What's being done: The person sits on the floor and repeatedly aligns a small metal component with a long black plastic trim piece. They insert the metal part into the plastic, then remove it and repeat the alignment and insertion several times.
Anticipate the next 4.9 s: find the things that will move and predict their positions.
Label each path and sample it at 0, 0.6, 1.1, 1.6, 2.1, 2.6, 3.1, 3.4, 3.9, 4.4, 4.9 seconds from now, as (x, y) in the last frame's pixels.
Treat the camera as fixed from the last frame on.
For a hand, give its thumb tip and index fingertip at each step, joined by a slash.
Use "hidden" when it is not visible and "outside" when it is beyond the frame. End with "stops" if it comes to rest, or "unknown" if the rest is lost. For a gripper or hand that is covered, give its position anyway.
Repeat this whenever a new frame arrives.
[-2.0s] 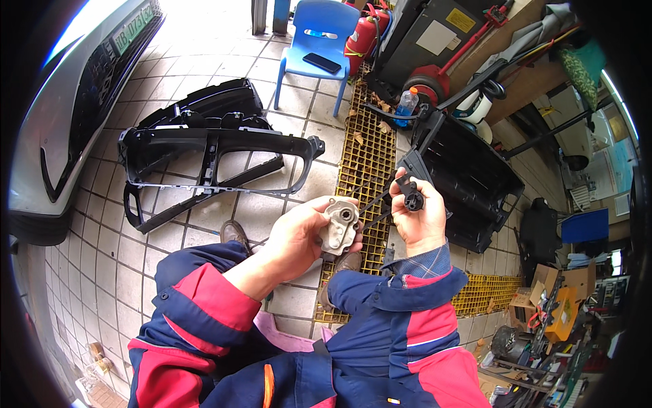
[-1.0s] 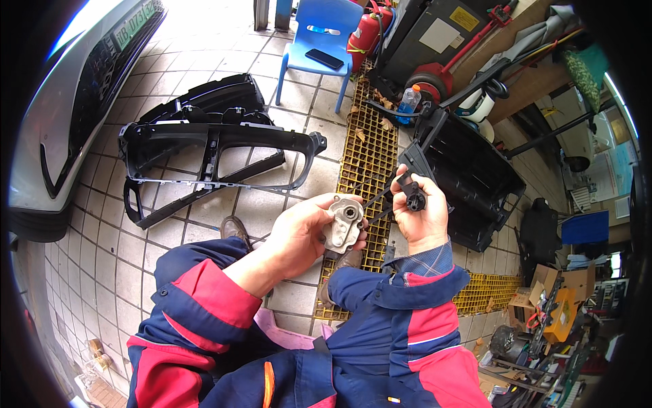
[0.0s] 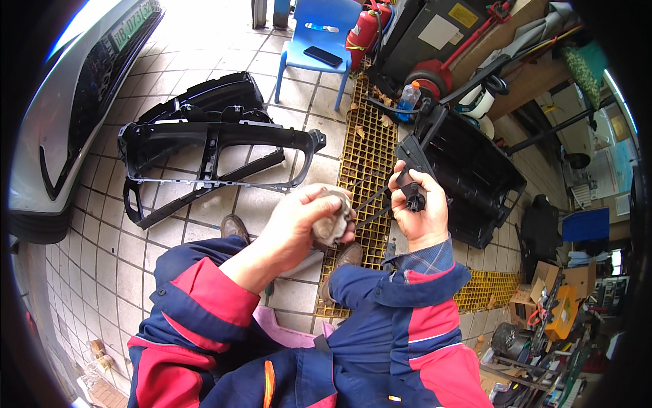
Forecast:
small silver metal actuator: (332, 216) (304, 188) (307, 190) (311, 193) (314, 194) (324, 208) (328, 217) (318, 209) (314, 198) (307, 192) (316, 195)
long black plastic trim slat: (410, 182) (410, 180) (410, 180) (409, 180) (410, 180) (425, 177) (431, 173) (425, 167) (415, 168) (418, 176) (423, 173)
left hand: (336, 198)/(348, 194) (309, 167)/(319, 162) (302, 173)/(321, 165) (296, 169)/(325, 167) (296, 169)/(329, 168) (325, 193)/(340, 185) (345, 217)/(343, 200) (338, 202)/(334, 188) (338, 203)/(329, 180) (334, 196)/(322, 179) (315, 203)/(323, 170)
right hand: (413, 171)/(402, 162) (413, 170)/(403, 162) (413, 170)/(403, 162) (412, 169)/(402, 162) (412, 170)/(401, 163) (423, 167)/(424, 155) (425, 163)/(436, 148) (421, 160)/(421, 147) (428, 158)/(417, 163) (421, 173)/(409, 154) (428, 171)/(419, 150)

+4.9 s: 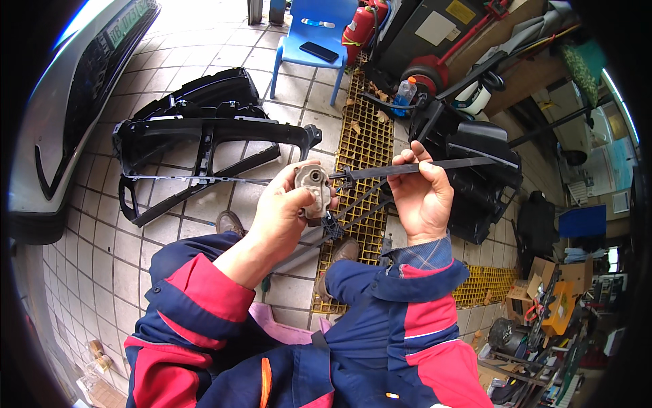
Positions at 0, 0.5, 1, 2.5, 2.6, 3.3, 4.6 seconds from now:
small silver metal actuator: (313, 190) (320, 189) (324, 191) (315, 204) (315, 204) (318, 197) (328, 192)
left hand: (311, 198)/(320, 164) (312, 196)/(319, 161) (323, 195)/(322, 160) (321, 186)/(327, 171) (322, 185)/(326, 172) (300, 185)/(327, 164) (324, 189)/(326, 162)
right hand: (425, 165)/(416, 144) (417, 166)/(420, 141) (412, 172)/(417, 138) (423, 182)/(422, 138) (423, 182)/(423, 137) (420, 181)/(419, 138) (435, 161)/(425, 157)

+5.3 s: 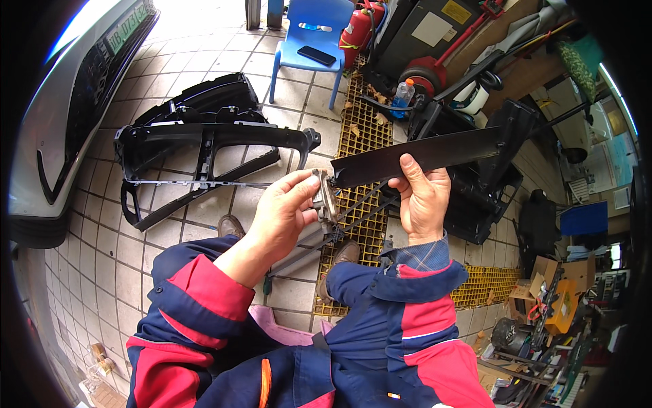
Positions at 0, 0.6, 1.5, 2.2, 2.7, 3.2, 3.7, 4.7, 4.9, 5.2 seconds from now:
small silver metal actuator: (325, 197) (324, 196) (324, 198) (343, 207) (339, 212) (333, 212) (331, 206) (331, 200) stops
long black plastic trim slat: (420, 156) (419, 156) (410, 155) (400, 157) (409, 155) (431, 153) (434, 168) (427, 178) (423, 175) (423, 169)
left hand: (312, 179)/(323, 172) (313, 178)/(326, 176) (312, 170)/(331, 186) (328, 186)/(349, 203) (327, 189)/(348, 203) (319, 183)/(338, 197) (317, 184)/(339, 186) (321, 185)/(325, 177) stops
right hand: (406, 156)/(412, 151) (407, 156)/(408, 152) (392, 162)/(388, 158) (395, 166)/(387, 163) (396, 166)/(390, 162) (416, 159)/(413, 152) (428, 160)/(421, 149) (383, 182)/(390, 149) (384, 177)/(392, 149) (388, 175)/(398, 145)

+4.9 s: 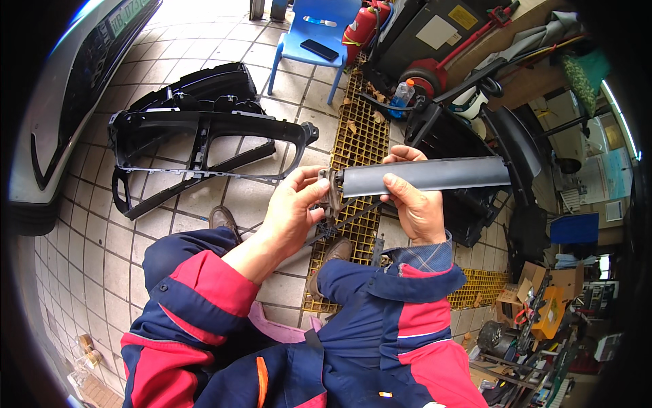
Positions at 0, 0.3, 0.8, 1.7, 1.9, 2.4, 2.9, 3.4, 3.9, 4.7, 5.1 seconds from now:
long black plastic trim slat: (426, 176) (425, 170) (422, 164) (423, 162) (424, 163) (422, 161) (429, 163) (431, 162) (430, 159) stops
left hand: (325, 181)/(328, 172) (326, 180)/(328, 172) (321, 173)/(327, 167) (322, 176)/(325, 172) (321, 176)/(324, 172) (322, 177)/(325, 173) (318, 175)/(322, 172) (332, 192)/(331, 164) (342, 205)/(333, 164) (342, 206)/(333, 167) (338, 202)/(332, 165)
right hand: (387, 176)/(396, 149) (391, 174)/(401, 145) (392, 175)/(398, 142) (392, 169)/(399, 145) (392, 170)/(398, 144) (391, 167)/(397, 145) (402, 164)/(405, 144) (413, 157)/(411, 149) (422, 153)/(406, 161) (413, 154)/(400, 161) (414, 153)/(397, 163)

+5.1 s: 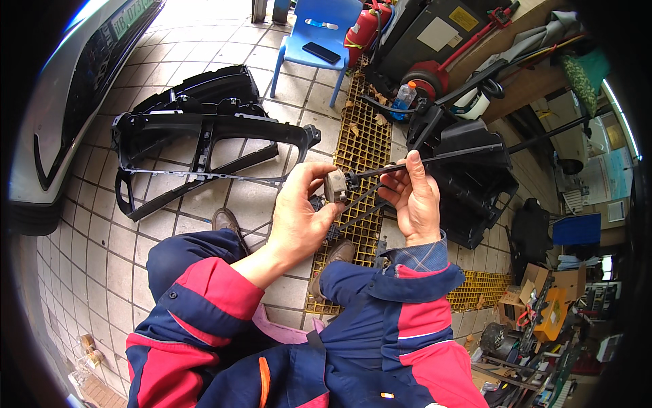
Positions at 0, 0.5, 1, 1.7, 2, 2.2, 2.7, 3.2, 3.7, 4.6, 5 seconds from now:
left hand: (339, 204)/(334, 167) (339, 204)/(332, 169) (336, 202)/(331, 167) (317, 174)/(336, 173) (312, 174)/(332, 176) (313, 172)/(330, 175) (317, 173)/(328, 173) stops
right hand: (414, 155)/(398, 165) (414, 154)/(397, 163) (413, 156)/(398, 160) (416, 158)/(408, 150) (409, 163)/(408, 149) (395, 171)/(403, 146) (396, 168)/(398, 150) stops

